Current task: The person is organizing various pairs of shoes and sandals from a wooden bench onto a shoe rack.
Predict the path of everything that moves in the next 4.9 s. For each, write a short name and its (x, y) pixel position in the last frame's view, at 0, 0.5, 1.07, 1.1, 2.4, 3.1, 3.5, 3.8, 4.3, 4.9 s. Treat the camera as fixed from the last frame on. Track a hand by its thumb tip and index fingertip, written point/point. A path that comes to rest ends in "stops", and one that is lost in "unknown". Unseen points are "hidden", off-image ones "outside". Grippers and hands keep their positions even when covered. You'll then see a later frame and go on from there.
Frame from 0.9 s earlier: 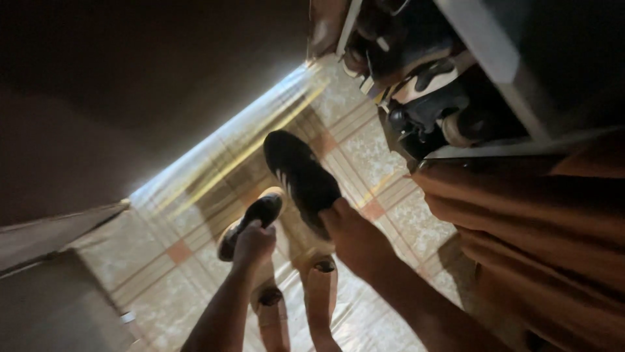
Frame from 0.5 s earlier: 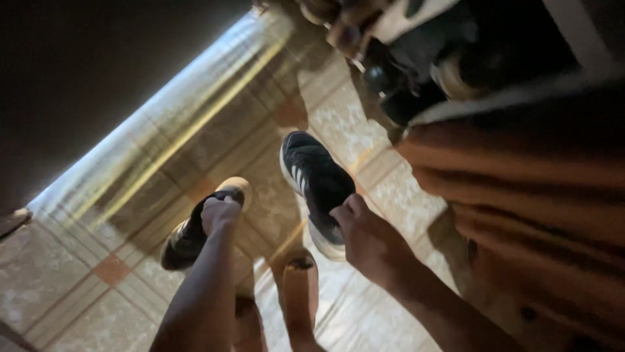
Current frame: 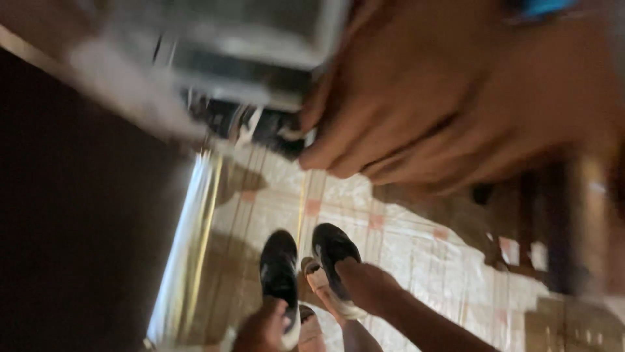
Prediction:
black sneaker with white stripes: (279, 279) (476, 302) outside outside outside outside stops
black sneaker with white stripes: (337, 262) (549, 327) outside outside outside outside outside stops
left hand: (278, 304)/(273, 290) outside/(523, 344) outside outside outside outside outside outside outside outside
right hand: (347, 286)/(347, 276) outside outside outside outside outside outside outside outside outside

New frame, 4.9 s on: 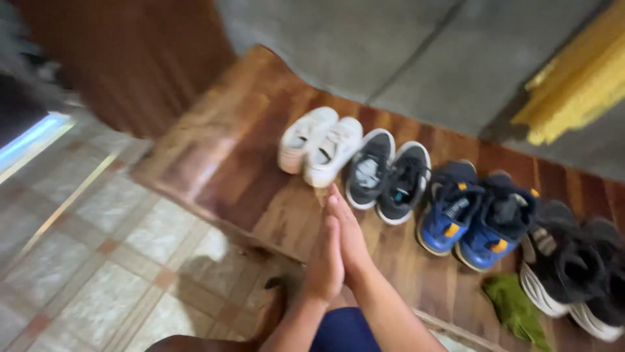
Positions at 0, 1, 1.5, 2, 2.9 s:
olive green cloth: (514, 308) hidden hidden (484, 273) (116, 174)
left hand: (331, 223)/(333, 199) (68, 200)/(123, 194) (500, 251)/(499, 247) (455, 285)/(451, 281) (11, 164)/(17, 144)
right hand: (337, 199)/(330, 185) (89, 229)/(75, 232) (497, 259)/(484, 256) (492, 289)/(497, 294) (90, 127)/(86, 141)

